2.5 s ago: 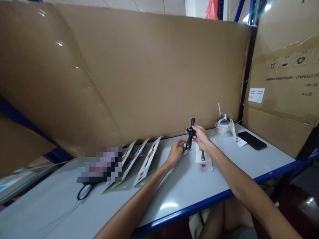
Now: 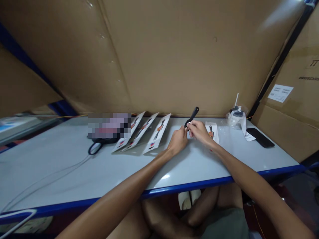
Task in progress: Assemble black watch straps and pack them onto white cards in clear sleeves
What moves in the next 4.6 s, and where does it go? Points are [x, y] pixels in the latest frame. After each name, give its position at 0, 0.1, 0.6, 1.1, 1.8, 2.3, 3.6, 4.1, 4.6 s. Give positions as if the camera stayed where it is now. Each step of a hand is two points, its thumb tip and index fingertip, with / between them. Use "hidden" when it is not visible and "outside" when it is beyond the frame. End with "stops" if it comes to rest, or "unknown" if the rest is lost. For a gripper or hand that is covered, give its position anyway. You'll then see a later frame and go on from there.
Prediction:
black strap-shaped tool: [187, 125] [188, 124] [189, 129] [189, 130] [190, 130] [191, 133] stops
right hand: [188, 124]/[188, 128] [189, 126]/[187, 126] [193, 127]/[186, 126] [193, 127]/[185, 129] [194, 125]/[187, 124] [190, 125]/[189, 126] [191, 127]/[188, 128] [190, 127]/[187, 128] [192, 129]/[186, 131]

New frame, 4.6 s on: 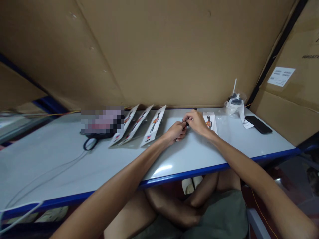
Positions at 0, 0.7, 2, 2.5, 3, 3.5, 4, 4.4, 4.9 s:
black strap-shaped tool: [186, 123] [187, 124] [181, 115] [180, 115] [192, 120] [184, 114] [185, 114] [202, 118] [202, 125]
small square metal plate: hidden hidden [187, 117] [191, 131] stops
small black clamp cap: hidden hidden hidden hidden [189, 116] [202, 118] [191, 126] stops
left hand: [186, 123]/[185, 127] [189, 123]/[186, 128] [181, 117]/[181, 123] [182, 117]/[181, 122] [191, 119]/[189, 130] [182, 118]/[183, 123] [186, 117]/[186, 123] [188, 113]/[187, 122] [192, 125]/[191, 131]
right hand: [189, 120]/[183, 121] [189, 120]/[184, 120] [189, 117]/[190, 116] [195, 121]/[194, 123] [185, 116]/[191, 115] [199, 116]/[201, 114] [191, 108]/[188, 116] [198, 111]/[199, 116] [201, 120]/[199, 118]

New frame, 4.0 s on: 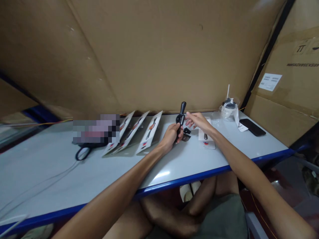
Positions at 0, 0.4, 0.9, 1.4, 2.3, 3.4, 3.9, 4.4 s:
black strap-shaped tool: [181, 119] [198, 122] [199, 129] [200, 128] [200, 132] [197, 127] stops
white printed product card: [150, 131] [150, 131] [150, 131] [150, 131] [157, 119] [166, 127] [161, 118] [148, 122]
clear plastic blister sleeve: hidden hidden hidden hidden hidden [166, 128] [162, 120] [152, 123]
left hand: [182, 122]/[182, 128] [184, 118]/[183, 127] [188, 130]/[187, 136] [191, 136]/[190, 140] [156, 126]/[158, 129] [168, 126]/[160, 120] unknown
right hand: [187, 113]/[184, 121] [194, 116]/[195, 120] [197, 125]/[196, 123] [198, 123]/[196, 122] [195, 119]/[195, 121] [176, 132]/[179, 134] [171, 127]/[174, 131] [160, 134]/[165, 134]

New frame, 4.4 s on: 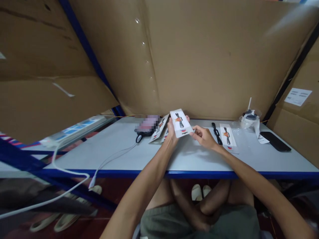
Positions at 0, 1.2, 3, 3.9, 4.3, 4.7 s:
white printed product card: [181, 123] [182, 123] hidden [226, 135] stops
left hand: [172, 117]/[183, 113] [174, 116]/[185, 115] [177, 118]/[185, 118] [178, 118]/[187, 119] stops

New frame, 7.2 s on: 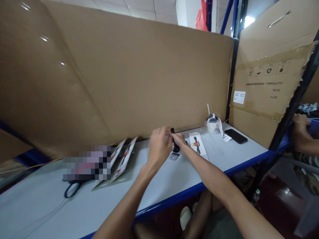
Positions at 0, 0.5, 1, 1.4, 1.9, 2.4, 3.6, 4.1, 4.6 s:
black strap-shaped tool: [174, 139] [174, 141] [174, 140] [173, 140] [174, 140] [174, 139] [165, 138] [164, 140] [165, 141]
clear plastic blister sleeve: [211, 142] [212, 142] [191, 115] [148, 139] [156, 145] [154, 142] [144, 146] stops
left hand: [170, 134]/[171, 128] [218, 138]/[216, 137] [185, 124]/[188, 115] [142, 139]/[143, 135] [157, 144]/[156, 141] [156, 144]/[156, 139] [166, 139]/[167, 147] [164, 144]/[168, 146] [164, 145]/[168, 147]

